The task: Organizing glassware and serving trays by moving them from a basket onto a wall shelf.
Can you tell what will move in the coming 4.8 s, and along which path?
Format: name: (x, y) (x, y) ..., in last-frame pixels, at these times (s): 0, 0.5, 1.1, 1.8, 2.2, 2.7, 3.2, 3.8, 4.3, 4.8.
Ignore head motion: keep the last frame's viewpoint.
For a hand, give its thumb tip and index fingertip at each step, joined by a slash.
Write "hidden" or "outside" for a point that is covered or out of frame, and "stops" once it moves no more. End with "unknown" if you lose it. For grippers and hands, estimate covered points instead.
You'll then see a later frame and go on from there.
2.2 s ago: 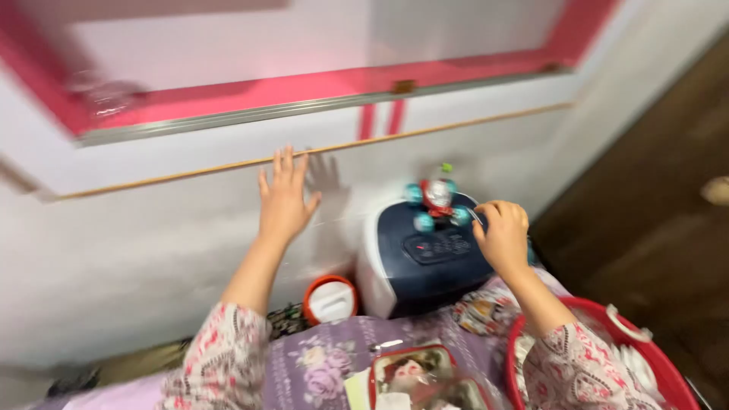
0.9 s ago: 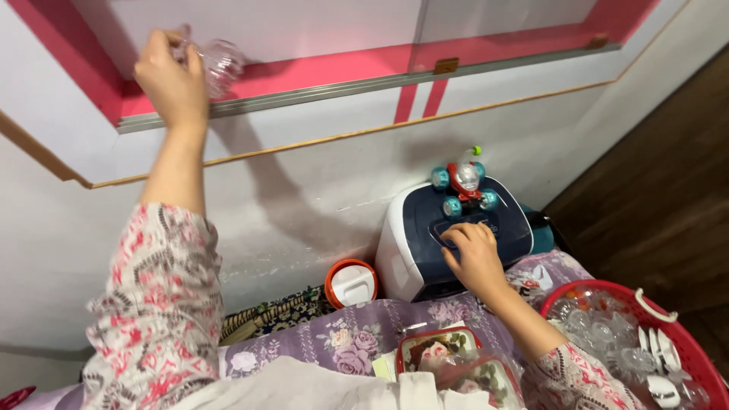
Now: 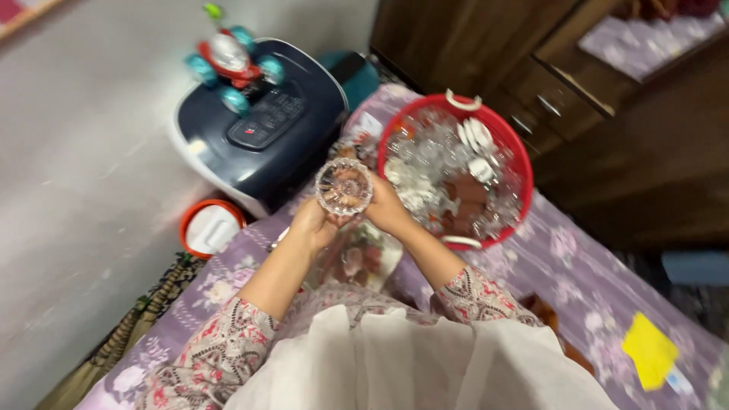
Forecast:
footed cut-glass dessert bowl: (344, 188) (456, 196) (516, 196) (495, 200) (492, 199) (491, 200) (491, 198) (498, 191) hidden hidden
left hand: (335, 187)/(344, 182) (323, 189)/(327, 184) (329, 191)/(330, 186) (346, 186)/(347, 182) (348, 190)/(350, 183) (344, 193)/(345, 186) (343, 193)/(343, 186) (338, 189)/(338, 181) (280, 157)/(267, 142) outside
right hand: (341, 201)/(339, 177) (456, 211)/(471, 204) (525, 206)/(533, 199) (502, 197)/(509, 195) (500, 196)/(506, 195) (500, 197)/(504, 195) (496, 200)/(505, 190) (500, 192)/(513, 177) (451, 142)/(455, 107) outside

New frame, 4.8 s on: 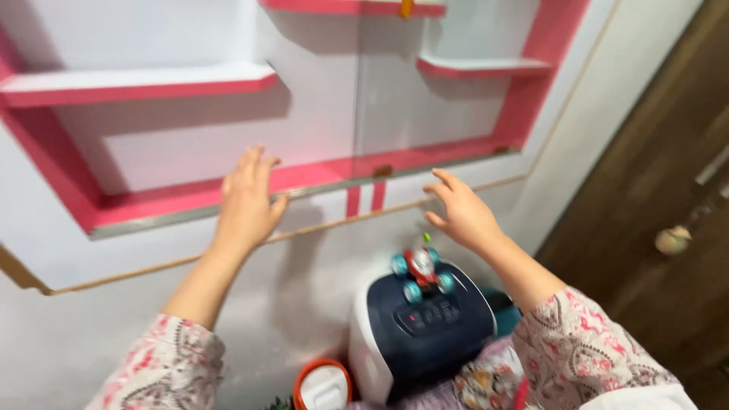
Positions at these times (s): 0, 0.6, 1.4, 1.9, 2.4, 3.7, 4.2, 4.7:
tall clear drinking glass: hidden outside outside outside (367, 185) outside outside outside
left hand: (285, 196)/(274, 160) (38, 11)/outside (44, 12)/outside (51, 29)/outside (326, 224)/(318, 155) outside/(554, 400) (452, 363)/(461, 325) (441, 368)/(448, 329)
right hand: (428, 216)/(427, 188) outside outside outside (355, 219)/(390, 169) outside outside outside

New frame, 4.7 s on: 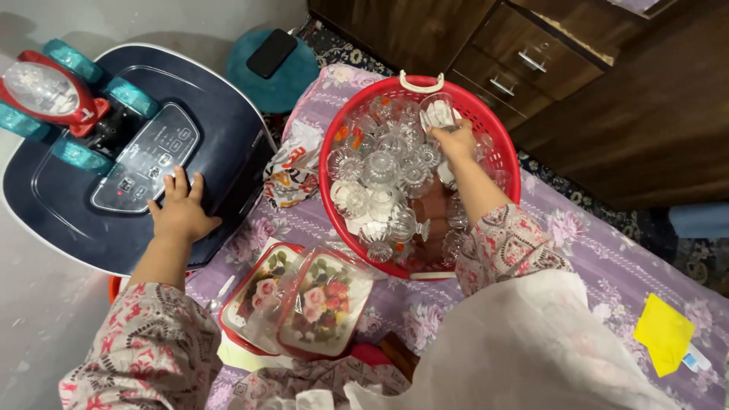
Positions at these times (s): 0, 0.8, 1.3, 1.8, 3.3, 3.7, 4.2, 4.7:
tall clear drinking glass: (440, 118) (430, 109) (423, 109) (423, 108) hidden hidden hidden hidden
left hand: (217, 223)/(197, 172) (220, 224)/(202, 171) (218, 221)/(203, 167) (218, 222)/(204, 167) (171, 207)/(162, 152) unknown
right hand: (430, 129)/(455, 120) (411, 118)/(441, 108) (410, 119)/(439, 112) (410, 119)/(441, 111) (306, 226)/(308, 194) outside unknown

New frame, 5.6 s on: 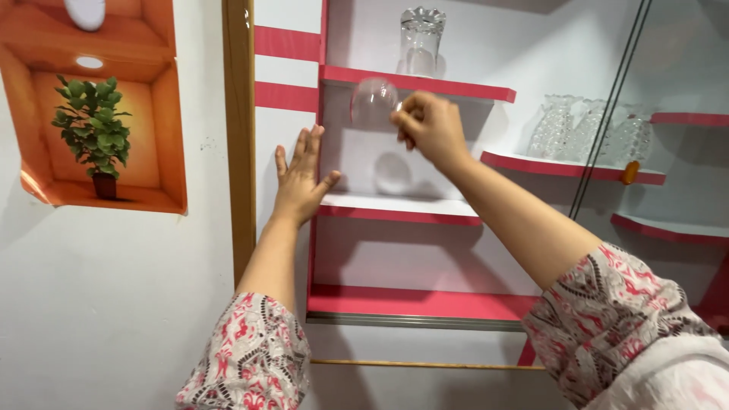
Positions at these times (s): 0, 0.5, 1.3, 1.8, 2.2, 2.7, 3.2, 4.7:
clear glass teacup with handle: (375, 104) (347, 161) (340, 172) (344, 177) (336, 183) (490, 390) outside outside
tall clear drinking glass: (420, 42) (420, 42) (431, 35) (432, 30) (506, 63) outside outside outside
left hand: (343, 177)/(317, 127) (339, 194)/(336, 146) (348, 202)/(338, 153) (354, 207)/(337, 160) (344, 207)/(330, 169) outside/(471, 345) outside outside
right hand: (395, 108)/(401, 115) (370, 161)/(378, 160) (426, 31)/(448, 12) (412, 50)/(463, 19) (476, 85)/(526, 55) outside/(710, 381) outside outside

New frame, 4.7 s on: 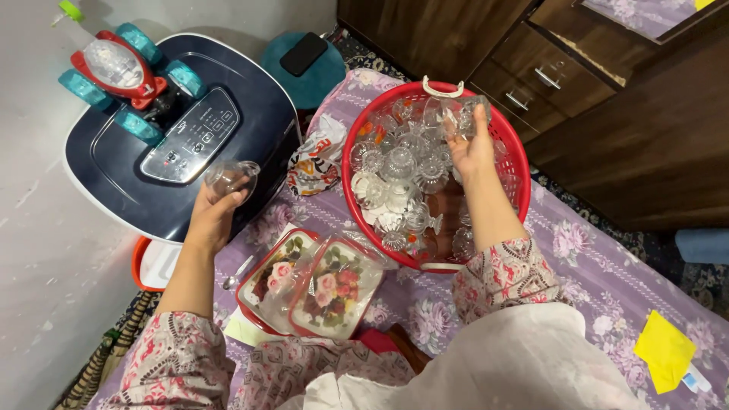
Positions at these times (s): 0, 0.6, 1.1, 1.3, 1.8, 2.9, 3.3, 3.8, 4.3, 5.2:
clear glass teacup with handle: (229, 180) (227, 168) (228, 175) (229, 178) (237, 178) (236, 185) (235, 186) (235, 185) (240, 184) (481, 122)
tall clear drinking glass: (458, 118) (442, 120) (408, 119) (402, 118) (489, 121) (496, 115) stops
left hand: (240, 196)/(229, 167) (233, 177)/(225, 160) (238, 189)/(229, 166) (239, 191)/(230, 169) (247, 191)/(237, 171) (250, 198)/(234, 179) (249, 200)/(233, 178) (247, 199)/(231, 177) (252, 201)/(238, 179) (259, 211)/(249, 196)
right hand: (479, 106)/(469, 106) (446, 95)/(444, 100) (412, 140)/(419, 98) (413, 147)/(411, 106) (472, 135)/(500, 111) (486, 131)/(510, 104) (485, 131)/(506, 106) (484, 129)/(508, 101) (273, 189)/(272, 167) (490, 135)/(493, 137)

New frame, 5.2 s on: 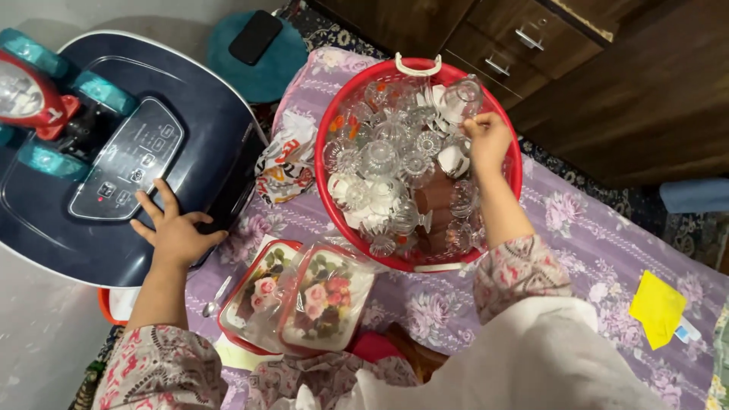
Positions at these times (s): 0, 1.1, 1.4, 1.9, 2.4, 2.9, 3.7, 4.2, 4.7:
clear glass teacup with handle: (457, 106) (455, 120) (453, 123) (455, 126) (451, 115) hidden hidden hidden hidden
left hand: (225, 238)/(212, 222) (226, 233)/(211, 218) (224, 232)/(211, 217) (225, 231)/(212, 217) (223, 229)/(208, 215) (196, 217)/(176, 187) unknown
right hand: (468, 120)/(471, 121) (465, 136)/(472, 132) (465, 137)/(471, 132) (465, 140)/(471, 133) (454, 147)/(470, 124) (372, 148)/(371, 117) unknown

